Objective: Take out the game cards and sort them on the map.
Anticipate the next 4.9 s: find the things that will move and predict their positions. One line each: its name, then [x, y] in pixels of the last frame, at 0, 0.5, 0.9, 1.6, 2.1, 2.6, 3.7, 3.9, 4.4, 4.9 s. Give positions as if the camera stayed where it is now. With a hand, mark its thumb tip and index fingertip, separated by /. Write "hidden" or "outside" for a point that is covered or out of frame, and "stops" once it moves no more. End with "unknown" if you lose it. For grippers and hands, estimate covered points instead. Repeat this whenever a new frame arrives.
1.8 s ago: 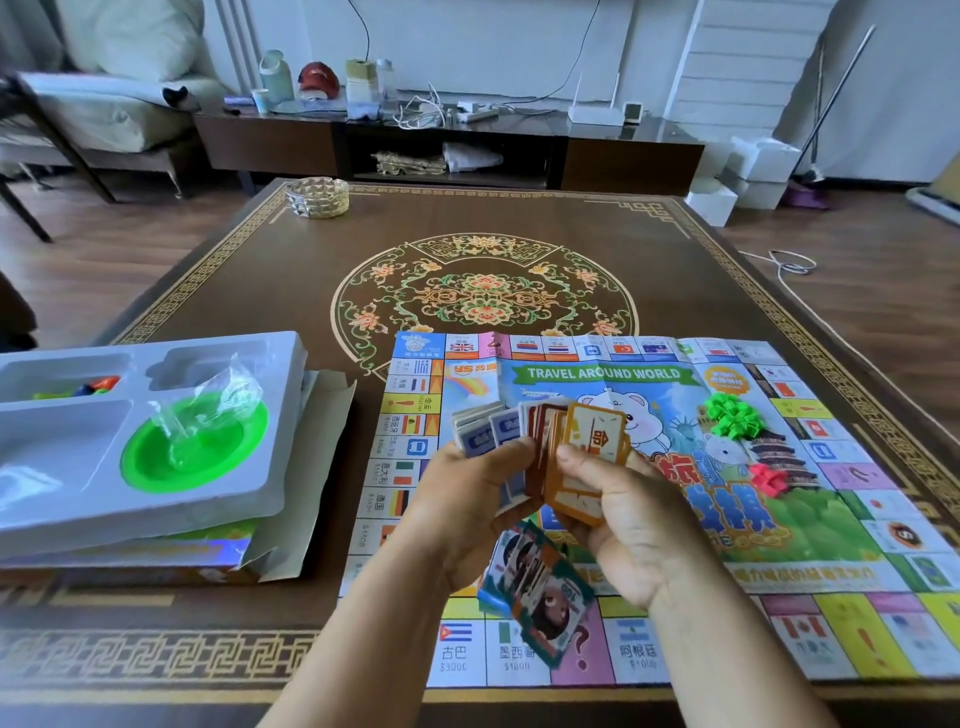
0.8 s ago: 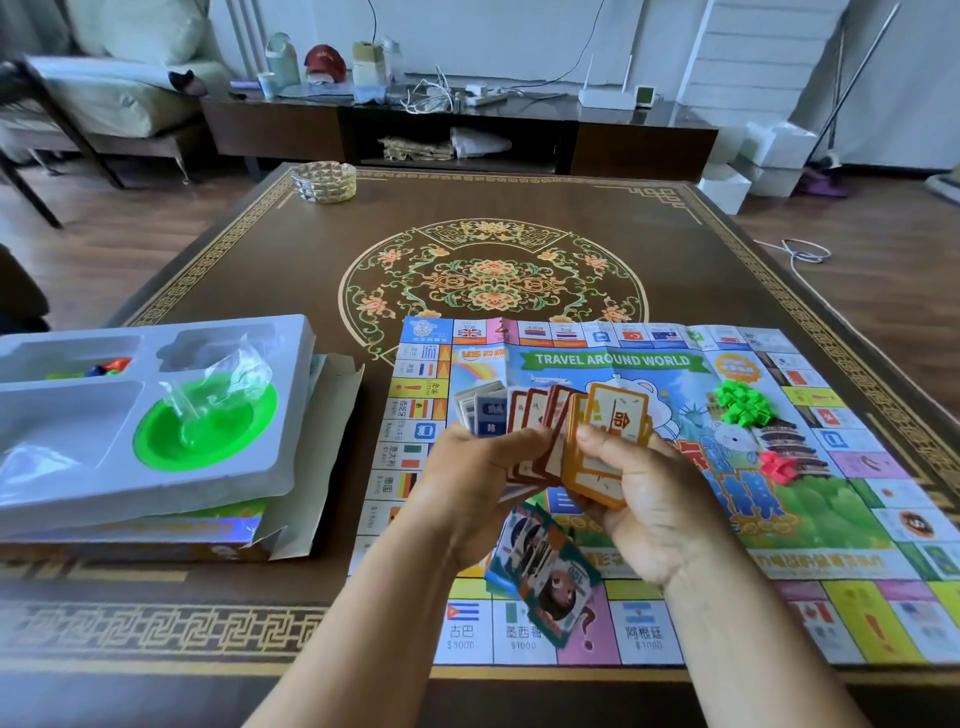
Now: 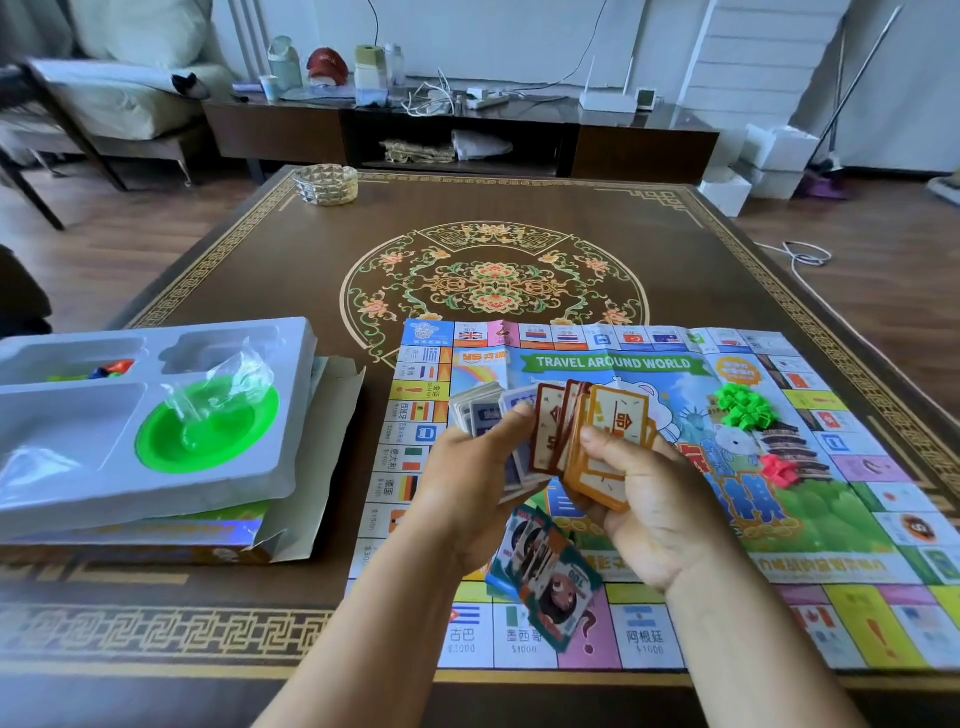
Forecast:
stack of blue and white cards: [492, 420] [506, 420] [530, 423] [520, 429] [520, 438] [530, 362] stops
stack of red-bordered cards: [552, 426] [578, 408] [597, 397] [563, 391] [559, 401] [571, 412] [553, 402] [536, 415] [513, 413] [517, 412]
stack of orange-bordered cards: [609, 440] [627, 431] [637, 421] [597, 413] [591, 419] [612, 415] [613, 416] [608, 426] stops
left hand: [532, 410]/[552, 414] [517, 406]/[519, 422] [538, 430]/[542, 408] [522, 428]/[523, 420] [504, 437]/[508, 431] [514, 357]/[512, 354] [566, 435]/[575, 430] [570, 444]/[568, 434] [564, 437]/[574, 425] [561, 422]/[567, 423]
right hand: [574, 429]/[572, 412] [586, 415]/[579, 399] [608, 406]/[614, 403] [568, 405]/[570, 400] [561, 411]/[565, 408] [582, 407]/[587, 407] [578, 411]/[580, 406] [572, 422]/[574, 415] [577, 421]/[582, 416] [580, 426]/[573, 417]

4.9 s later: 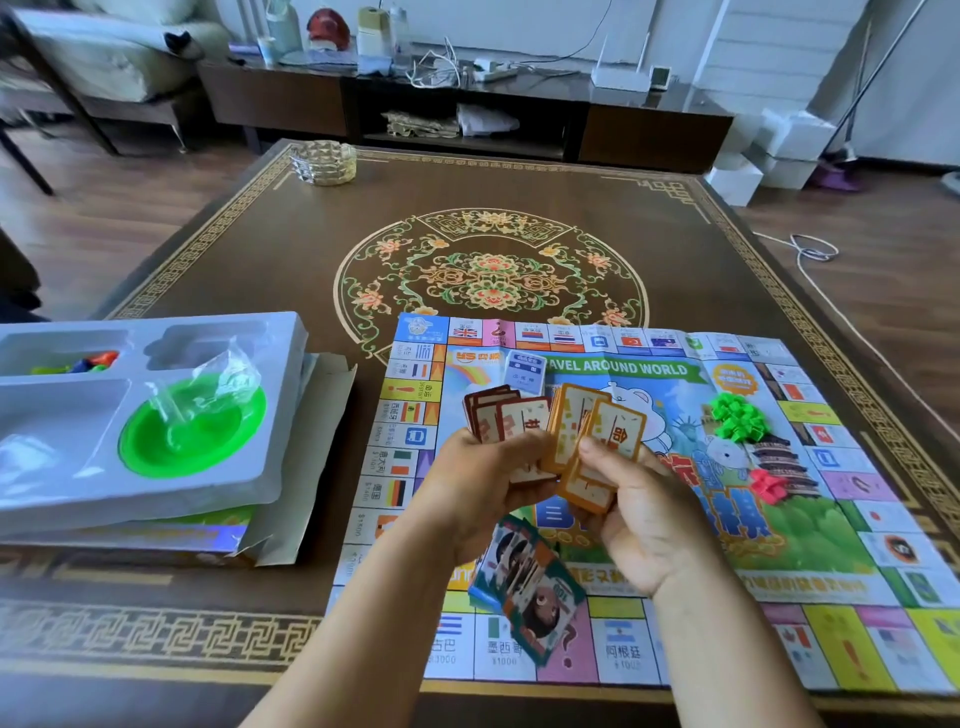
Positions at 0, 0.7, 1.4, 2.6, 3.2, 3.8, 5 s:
stack of red-bordered cards: [507, 425] [508, 418] [494, 410] [524, 419] [552, 421] [542, 436] [540, 439]
stack of orange-bordered cards: [598, 444] [598, 442] [594, 437] [599, 437] [616, 424] [588, 449] [588, 446]
left hand: [552, 436]/[557, 438] [565, 442]/[562, 443] [555, 435]/[556, 433] [557, 419]/[571, 424] [570, 433]/[567, 429] [544, 433]/[548, 430] [530, 433]/[543, 427]
right hand: [570, 441]/[564, 429] [573, 440]/[569, 424] [578, 437]/[582, 421] [578, 441]/[570, 422] [587, 431]/[597, 410] [588, 453]/[585, 431] [586, 446]/[584, 422]

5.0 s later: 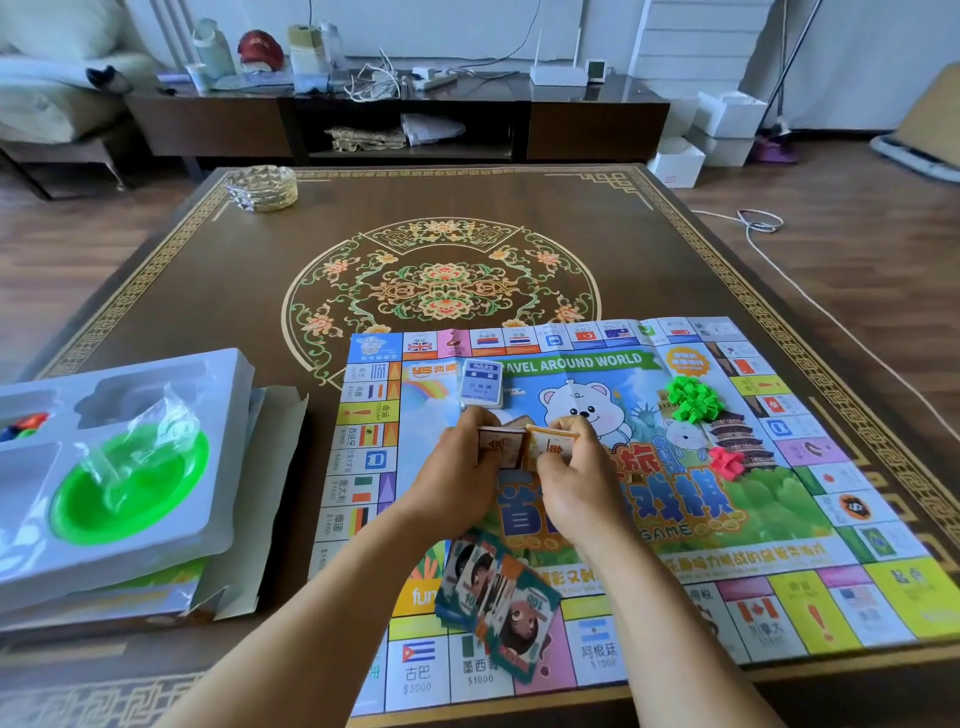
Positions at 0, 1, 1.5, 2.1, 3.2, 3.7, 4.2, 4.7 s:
stack of red-bordered cards: [501, 446] [498, 445] [536, 371] [556, 372] [540, 379] stops
stack of orange-bordered cards: [549, 447] [548, 448] [586, 372] [585, 374] hidden [585, 377] stops
bunch of cartoon character cards: [498, 602] [498, 602] [498, 602] [498, 602] [498, 602] [509, 573] [509, 573] [502, 541]
left hand: [489, 442]/[501, 435] [474, 445]/[485, 445] [517, 372]/[515, 361] [519, 359]/[531, 362] [515, 407]/[520, 409] [500, 573]/[468, 617] [490, 563]/[478, 584] [495, 544]/[496, 546]
right hand: [545, 448]/[541, 424] [557, 448]/[548, 446] [593, 382]/[604, 357] [609, 371]/[611, 368] [549, 378]/[547, 395] [525, 597]/[547, 555] [505, 577]/[517, 554] [518, 554]/[535, 522]

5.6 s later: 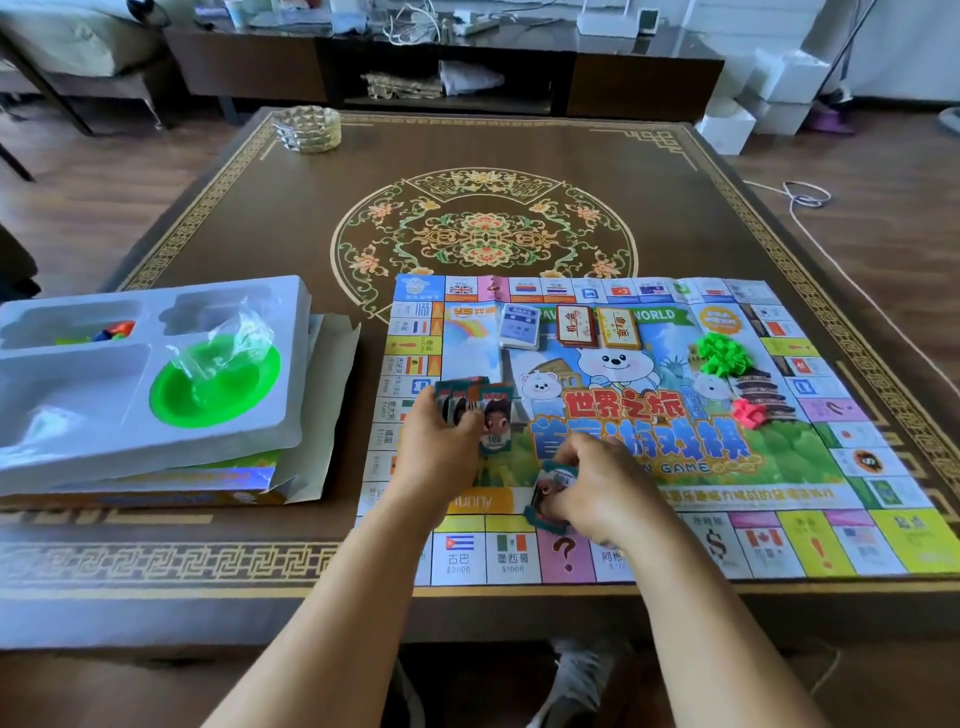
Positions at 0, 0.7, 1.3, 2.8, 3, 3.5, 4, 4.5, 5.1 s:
bunch of cartoon character cards: [480, 416] [495, 426] [529, 442] [513, 398] [508, 396] [490, 388] [494, 389] stops
left hand: [474, 404]/[473, 393] [488, 411]/[483, 399] [528, 421]/[534, 409] [520, 404]/[518, 391] [520, 405]/[533, 393] [511, 378]/[518, 383] [507, 390]/[506, 383] [503, 383]/[505, 381] [499, 381]/[501, 377]
right hand: [545, 499]/[552, 458] [548, 490]/[551, 439] [523, 441]/[553, 404] [523, 400]/[509, 385] [518, 392]/[513, 382] [510, 381]/[514, 391] [516, 374]/[512, 386] [527, 377]/[522, 382] [522, 374]/[520, 382]

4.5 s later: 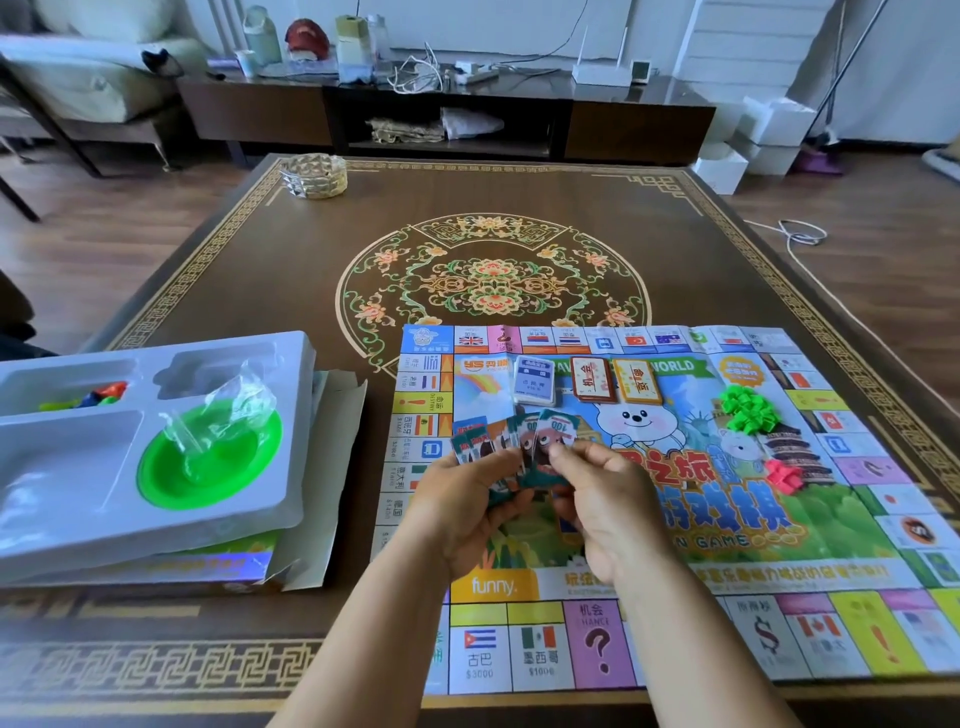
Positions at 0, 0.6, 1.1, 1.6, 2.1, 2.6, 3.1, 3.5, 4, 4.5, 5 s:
bunch of cartoon character cards: [516, 446] [512, 448] [503, 445] [497, 450] [479, 442] [495, 438] [527, 444] [497, 443] [477, 443] [530, 444] [540, 444]
left hand: [522, 451]/[524, 448] [518, 448]/[520, 444] [514, 448]/[517, 439] [509, 453]/[510, 447] [493, 448]/[496, 441] [517, 447]/[521, 443] [544, 456]/[537, 452] [508, 451]/[505, 445] [491, 451]/[491, 442] [543, 450]/[540, 449] [558, 447]/[562, 445]
right hand: [547, 442]/[542, 448] [542, 440]/[541, 449] [522, 440]/[531, 454] [540, 451]/[544, 454] [546, 430]/[545, 433] [524, 435]/[531, 460] [562, 448]/[569, 457] [564, 438]/[575, 458] [538, 428]/[553, 444] [557, 439]/[558, 452] [573, 445]/[579, 457]

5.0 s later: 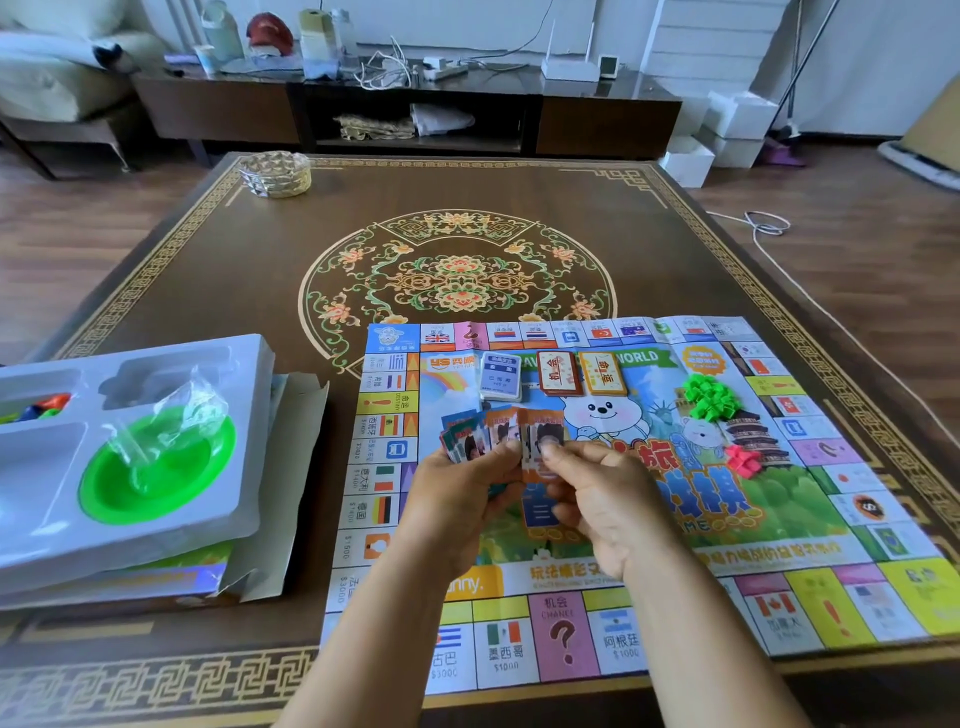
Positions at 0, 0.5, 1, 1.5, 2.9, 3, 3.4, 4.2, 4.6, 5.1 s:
bunch of cartoon character cards: [502, 440] [509, 438] [512, 440] [509, 439] [497, 441] [497, 442] [487, 443] [524, 440] [527, 442] [535, 443]
left hand: [520, 442]/[523, 440] [526, 442]/[527, 439] [517, 431]/[530, 431] [513, 433]/[516, 430] [512, 436]/[521, 431] [512, 436]/[520, 434] [502, 436]/[497, 436] [548, 443]/[549, 447] [547, 450]/[549, 450] [574, 452]/[575, 450]
right hand: [536, 439]/[542, 451] [542, 433]/[544, 445] [544, 437]/[543, 446] [541, 432]/[543, 445] [531, 437]/[525, 440] [530, 436]/[525, 439] [566, 418]/[563, 429] [564, 431]/[563, 449] [600, 418]/[606, 434] [568, 441]/[569, 456]

